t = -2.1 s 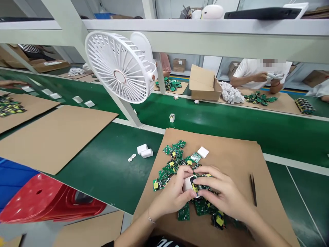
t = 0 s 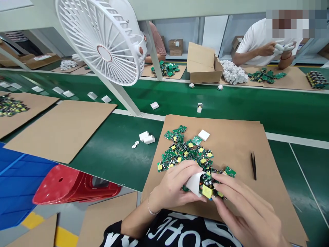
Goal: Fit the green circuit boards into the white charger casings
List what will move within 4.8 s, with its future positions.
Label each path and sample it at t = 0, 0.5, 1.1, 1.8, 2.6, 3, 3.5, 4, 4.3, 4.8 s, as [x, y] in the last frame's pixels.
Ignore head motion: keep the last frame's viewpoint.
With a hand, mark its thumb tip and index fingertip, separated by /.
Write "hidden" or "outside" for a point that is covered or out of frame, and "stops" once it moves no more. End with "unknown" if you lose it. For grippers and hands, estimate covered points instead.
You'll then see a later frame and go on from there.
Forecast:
white charger casing: [195, 184] [199, 185] [197, 172] [181, 156] [177, 161] [169, 161] [192, 184] [193, 184] stops
green circuit board: [207, 188] [203, 186] [201, 172] [215, 138] stops
green circuit board: hidden hidden hidden hidden hidden [187, 132] [219, 173] [209, 188] [210, 190] [204, 185]
left hand: [212, 207]/[206, 172] [213, 211]/[210, 171] [207, 184]/[203, 164] [184, 160]/[184, 150] [181, 167]/[181, 154] [167, 164]/[178, 152] [195, 212]/[203, 177] [209, 202]/[206, 174] [208, 201]/[209, 175] [208, 201]/[208, 171]
right hand: [220, 192]/[213, 188] [201, 187]/[191, 167] [203, 173]/[198, 161] [215, 124]/[214, 122] [189, 131]/[182, 124] [187, 127]/[179, 126] [220, 187]/[217, 163] [203, 202]/[209, 171] [202, 204]/[210, 174] [201, 205]/[203, 169]

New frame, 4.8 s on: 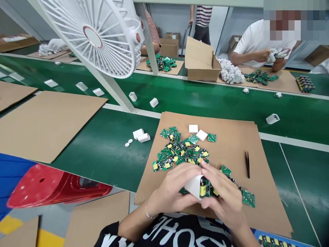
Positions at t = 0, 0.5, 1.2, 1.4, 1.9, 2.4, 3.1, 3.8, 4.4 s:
white charger casing: [194, 186] [195, 176] [192, 170] [200, 169] [199, 173] [180, 130] [162, 131] [182, 148] [184, 153]
green circuit board: [205, 187] [197, 178] [192, 169] [200, 169] hidden hidden hidden hidden hidden
white charger casing: [154, 102] [154, 102] [154, 102] [154, 102] [154, 102] [154, 102] [206, 115] [229, 146] [229, 146]
black tweezers: [247, 165] [247, 165] [247, 165] [247, 165] [247, 165] [247, 165] [257, 160] [268, 155] [242, 193]
left hand: [208, 204]/[209, 173] [197, 179]/[205, 161] [196, 171]/[201, 163] [199, 182]/[200, 154] [198, 167]/[203, 174] [175, 127]/[179, 129] [159, 131]/[163, 122] [176, 147]/[182, 138] [183, 150]/[181, 136]
right hand: [200, 207]/[204, 171] [197, 181]/[193, 164] [194, 168]/[191, 161] [205, 166]/[203, 159] [197, 171]/[198, 166] [200, 111]/[199, 112] [201, 120]/[202, 116] [259, 157]/[253, 154] [214, 179]/[221, 174]

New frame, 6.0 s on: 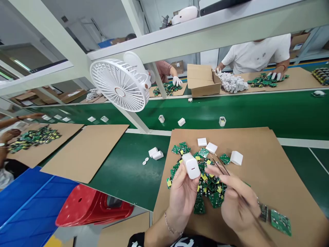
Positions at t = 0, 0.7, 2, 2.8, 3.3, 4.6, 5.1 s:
white charger casing: [191, 166] [202, 168] [186, 152] [176, 119] [245, 123] stops
white charger casing: [181, 121] [181, 121] [181, 121] [216, 120] [182, 151] [200, 182] [204, 188]
green circuit board: hidden hidden hidden hidden hidden [220, 181] [217, 191]
black tweezers: [231, 182] [219, 168] [243, 170] [223, 115] [251, 153] [250, 164] [250, 164]
left hand: [187, 165]/[187, 155] [206, 182]/[201, 161] [182, 152]/[185, 150] [185, 122]/[180, 117] [192, 153]/[190, 150] [215, 187]/[210, 177] [207, 186]/[212, 181]
right hand: [222, 190]/[217, 179] [208, 170]/[214, 169] [248, 164]/[230, 164] [212, 124]/[213, 121] [251, 150]/[243, 150] [222, 190]/[225, 172] [220, 203]/[219, 180]

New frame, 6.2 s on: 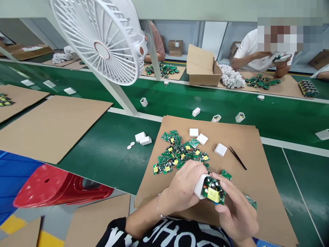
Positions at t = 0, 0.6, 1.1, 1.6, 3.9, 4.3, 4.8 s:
white charger casing: [200, 186] [201, 184] [202, 178] [191, 152] [190, 177] [188, 169] [170, 167]
white charger casing: [196, 112] [196, 112] [196, 112] [218, 113] [211, 144] stops
white charger casing: hidden hidden [138, 96] [138, 96] [138, 96] [138, 96] [172, 107]
green circuit board: [213, 191] [208, 187] [206, 180] [194, 150] [196, 181] [190, 167] [168, 165]
black tweezers: [238, 158] [238, 158] [238, 158] hidden [240, 155] [231, 162] [231, 162]
left hand: [203, 181]/[210, 178] [204, 182]/[209, 176] [201, 182]/[212, 178] [195, 158]/[195, 141] [197, 181]/[193, 172] [193, 171]/[193, 160] [168, 168]/[174, 157]
right hand: [218, 207]/[220, 182] [208, 200]/[208, 179] [206, 182]/[193, 169] [211, 114]/[213, 110] [228, 154]/[230, 152] [234, 154]/[228, 152] [173, 110]/[172, 105]

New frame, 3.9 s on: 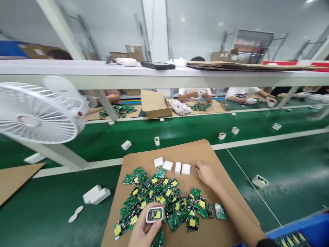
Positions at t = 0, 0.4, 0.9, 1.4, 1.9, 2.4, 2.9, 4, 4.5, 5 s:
white charger casing: [155, 215] [150, 206] [128, 215] [122, 211] [162, 239] [169, 230] [162, 223] [146, 227] [156, 227] [157, 222]
white charger casing: [126, 145] [126, 145] [131, 147] [137, 169] [147, 167] stops
green circuit board: [156, 215] [149, 203] [125, 214] [120, 211] [147, 221] [169, 231] [165, 219] [183, 186] stops
green circuit board: hidden hidden hidden hidden hidden hidden hidden [171, 214] [178, 206] [173, 217]
black tweezers: [197, 167] [192, 177] stops
left hand: [160, 214]/[160, 207] [153, 205]/[156, 193] [124, 217]/[135, 200] [125, 216]/[129, 200] [158, 243]/[169, 222] [173, 236]/[172, 218] [164, 227]/[161, 206] [140, 219]/[159, 211] [152, 234]/[166, 206] [166, 233]/[164, 205]
right hand: [193, 170]/[194, 167] [197, 168]/[193, 168] [132, 148]/[130, 143] [140, 176]/[135, 171] [164, 245]/[159, 220] [168, 228]/[163, 223] [173, 215]/[171, 216] [171, 214]/[165, 207] [181, 216]/[178, 193] [174, 240]/[174, 202]

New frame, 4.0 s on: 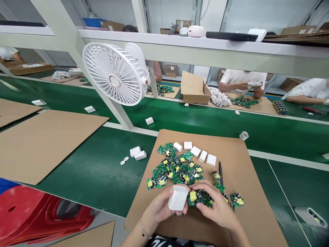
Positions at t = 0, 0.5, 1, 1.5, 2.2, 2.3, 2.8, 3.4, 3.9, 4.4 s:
white charger casing: [178, 198] [190, 203] [190, 200] [194, 206] [196, 210] [197, 209] [198, 211] [191, 201] [178, 157] [177, 146]
white charger casing: [149, 121] [149, 121] [149, 121] [149, 121] [149, 121] [149, 121] [149, 121] [149, 121] [199, 129] [206, 129]
green circuit board: [198, 198] [211, 196] [207, 204] [209, 212] [212, 215] [212, 215] [204, 211] hidden hidden hidden
left hand: [174, 189]/[189, 189] [189, 208]/[199, 190] [197, 212]/[199, 189] [202, 221]/[204, 195] [203, 222]/[208, 196] [202, 221]/[208, 196] [201, 225]/[206, 202] [189, 207]/[198, 209] [175, 154]/[181, 152] [174, 140]/[179, 137]
right hand: [198, 198]/[193, 189] [215, 208]/[211, 184] [206, 224]/[209, 190] [206, 234]/[214, 197] [209, 236]/[216, 197] [208, 233]/[215, 197] [204, 214]/[186, 193] [192, 208]/[189, 189] [200, 135]/[197, 132] [204, 130]/[205, 128]

